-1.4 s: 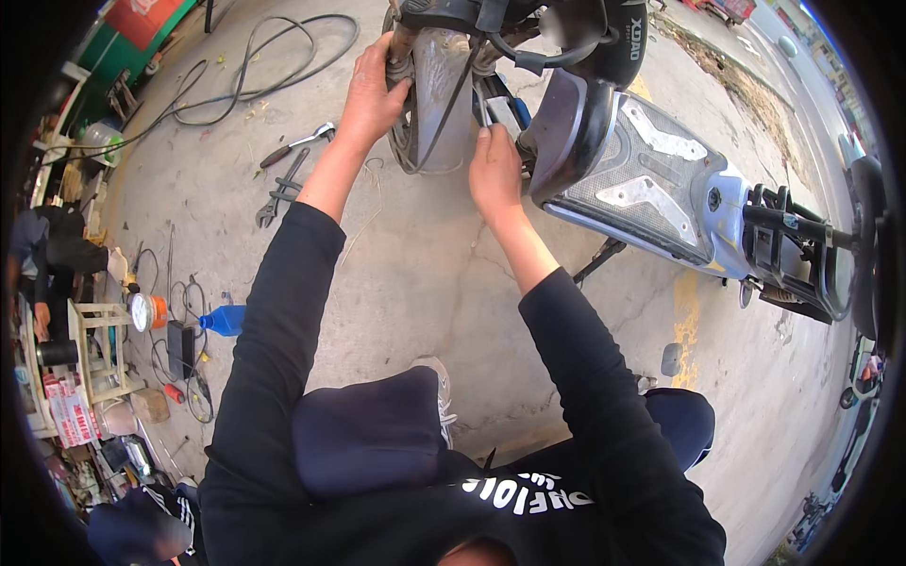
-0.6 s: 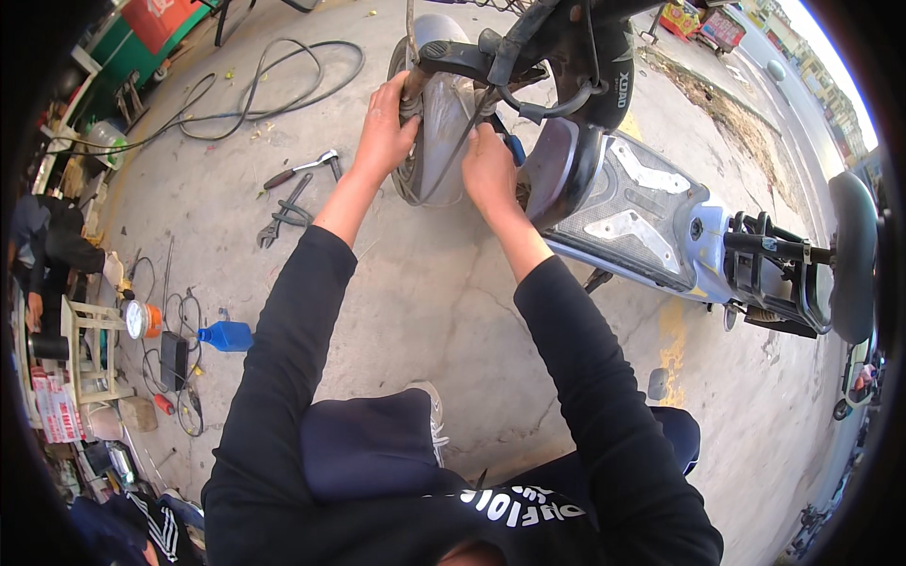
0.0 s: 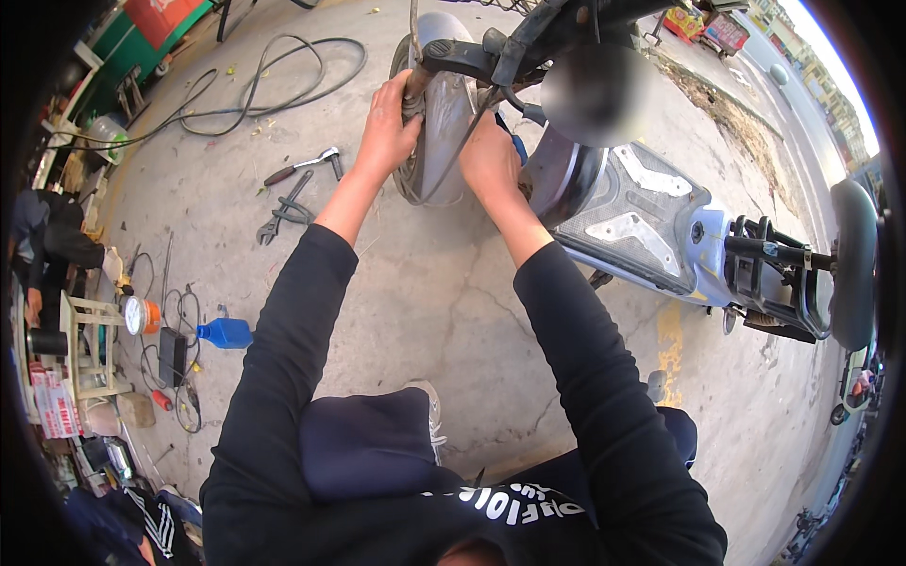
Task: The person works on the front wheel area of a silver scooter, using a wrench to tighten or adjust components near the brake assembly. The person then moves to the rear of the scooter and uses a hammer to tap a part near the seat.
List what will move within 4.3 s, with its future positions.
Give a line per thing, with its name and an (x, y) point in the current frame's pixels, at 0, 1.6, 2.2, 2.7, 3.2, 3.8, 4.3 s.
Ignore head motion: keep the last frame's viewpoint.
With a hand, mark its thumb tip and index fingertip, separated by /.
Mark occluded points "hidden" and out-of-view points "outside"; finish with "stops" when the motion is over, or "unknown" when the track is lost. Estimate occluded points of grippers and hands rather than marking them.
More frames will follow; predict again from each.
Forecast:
right hand: (471, 121)/(476, 132) (483, 130)/(486, 104) (485, 123)/(494, 89) (481, 109)/(487, 80) (484, 106)/(481, 88) (476, 109)/(476, 88) (471, 131)/(464, 99)

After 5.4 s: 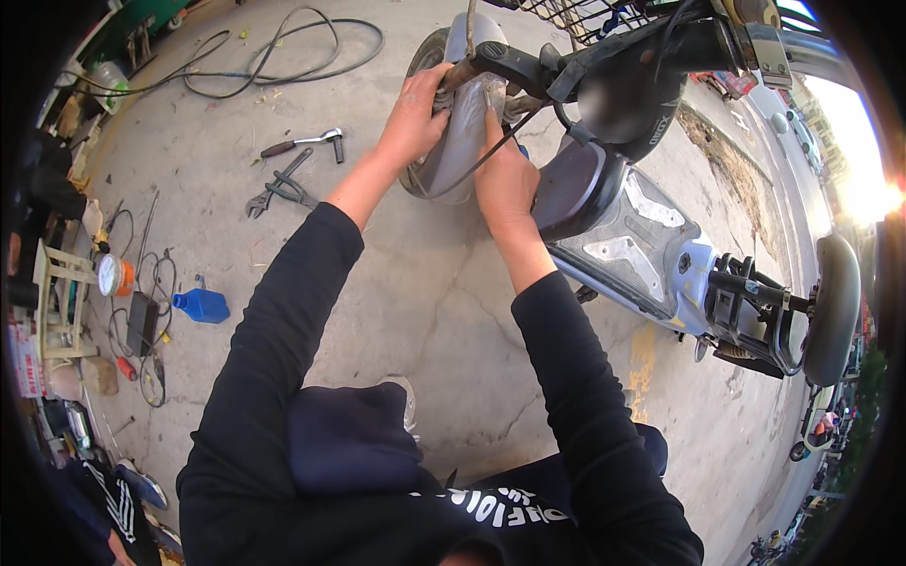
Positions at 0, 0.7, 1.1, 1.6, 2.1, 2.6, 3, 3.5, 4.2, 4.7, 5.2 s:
right hand: (488, 143)/(489, 107) (479, 144)/(479, 110) (488, 123)/(483, 91) (489, 128)/(474, 97) (497, 135)/(484, 101) (493, 140)/(478, 109) (498, 173)/(491, 131) (498, 176)/(485, 134) (499, 160)/(503, 111) (499, 156)/(496, 108) (492, 168)/(481, 121)

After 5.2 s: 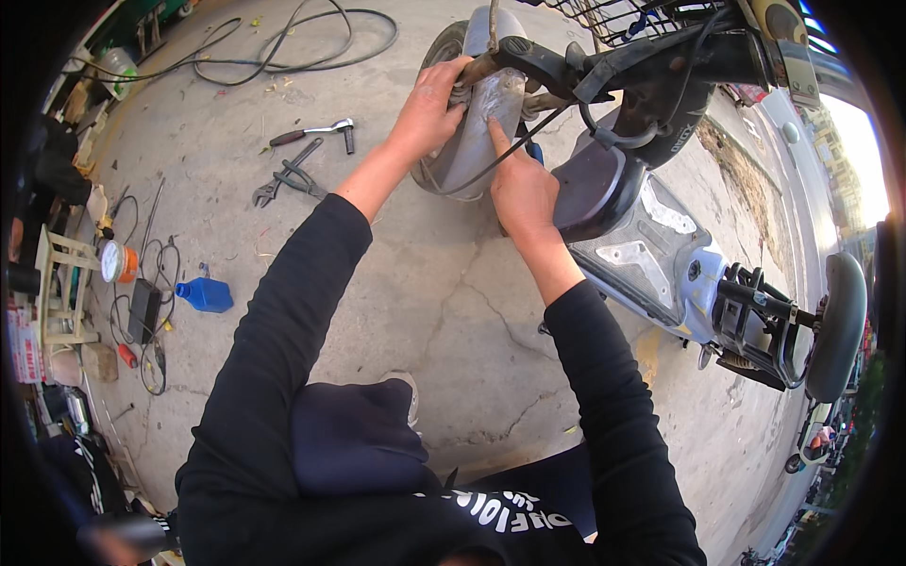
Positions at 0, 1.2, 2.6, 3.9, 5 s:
left hand: (462, 105)/(467, 57) (464, 106)/(469, 57) (463, 105)/(468, 58) (459, 116)/(478, 74) (481, 116)/(461, 68)
right hand: (507, 167)/(498, 120) (507, 165)/(494, 121) (509, 124)/(504, 100) (522, 192)/(526, 180) (505, 141)/(523, 114)

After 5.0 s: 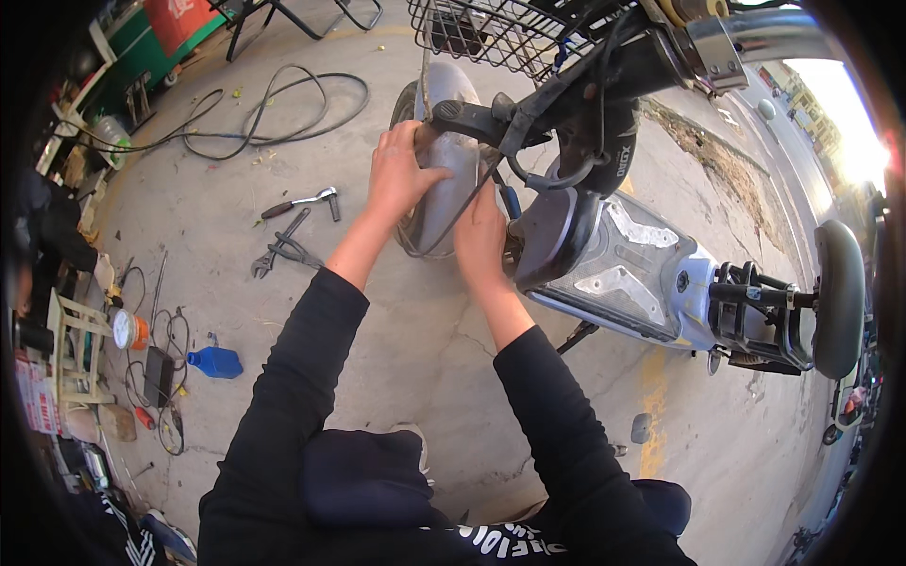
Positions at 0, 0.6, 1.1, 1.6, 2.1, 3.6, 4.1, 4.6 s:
scooter front wheel, fender and fork assembly: (452, 158) (454, 160) (454, 160) (458, 153) (472, 142) (454, 163) stops
left hand: (446, 174)/(421, 131) (448, 173)/(424, 130) (448, 173)/(425, 130) (454, 169)/(430, 128) (478, 170)/(449, 131) (441, 171)/(422, 128) (439, 161)/(420, 127) (440, 161)/(421, 125)
right hand: (472, 195)/(485, 165) (467, 197)/(484, 160) (476, 196)/(488, 163) (469, 208)/(479, 174) (490, 167)/(494, 136) (461, 221)/(476, 187) (477, 229)/(466, 189) (478, 236)/(469, 208)

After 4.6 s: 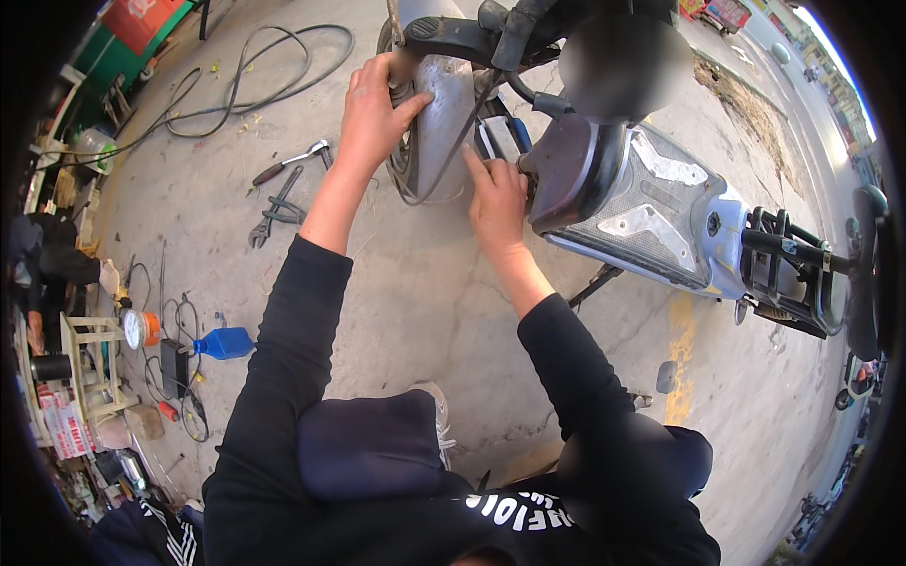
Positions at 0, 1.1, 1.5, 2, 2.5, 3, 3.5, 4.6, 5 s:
thin metal tool: hidden (463, 160) (470, 178) (465, 141) (468, 139) (472, 133) hidden (451, 136) (448, 130)
left hand: (428, 93)/(401, 56) (424, 92)/(393, 55) (427, 92)/(398, 56) (423, 89)/(403, 55) (423, 90)/(410, 52) (417, 88)/(413, 53) (422, 101)/(424, 50) (427, 100)/(437, 50) (425, 101)/(436, 48)
right hand: (482, 173)/(468, 143) (483, 182)/(479, 175) (482, 194)/(477, 187) (470, 167)/(478, 169) (478, 165)/(485, 166) (484, 161)/(489, 158) (471, 143)/(461, 129) (487, 154)/(461, 142) (495, 149)/(463, 127)

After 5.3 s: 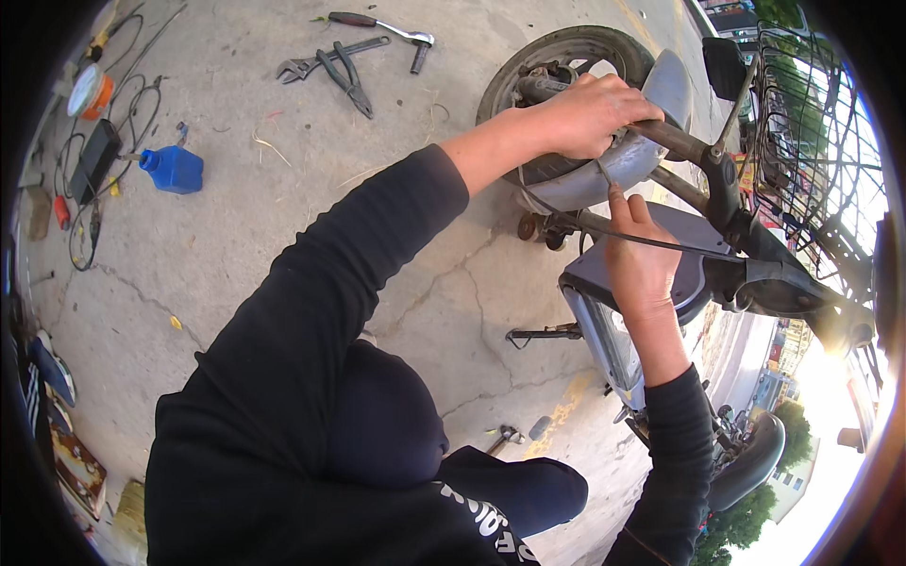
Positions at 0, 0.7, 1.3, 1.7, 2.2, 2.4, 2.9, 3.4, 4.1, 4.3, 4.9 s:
thin metal tool: (604, 173) (573, 189) (563, 190) (561, 220) (545, 207) (559, 196) (545, 211) hidden hidden hidden hidden
left hand: (603, 132)/(659, 120) (611, 132)/(659, 121) (607, 133)/(660, 121) (605, 131)/(657, 120) (609, 137)/(659, 119) (608, 138)/(657, 120) (606, 141)/(657, 121) (596, 143)/(645, 124) (599, 132)/(624, 104) stops
right hand: (619, 231)/(610, 192) (588, 232)/(589, 198) (571, 231)/(575, 201) (569, 261)/(566, 229) (553, 237)/(557, 214) (559, 238)/(566, 216) (552, 248)/(555, 210) (552, 254)/(555, 226) (593, 214)/(610, 192) (613, 197)/(632, 177) (606, 202)/(629, 181)

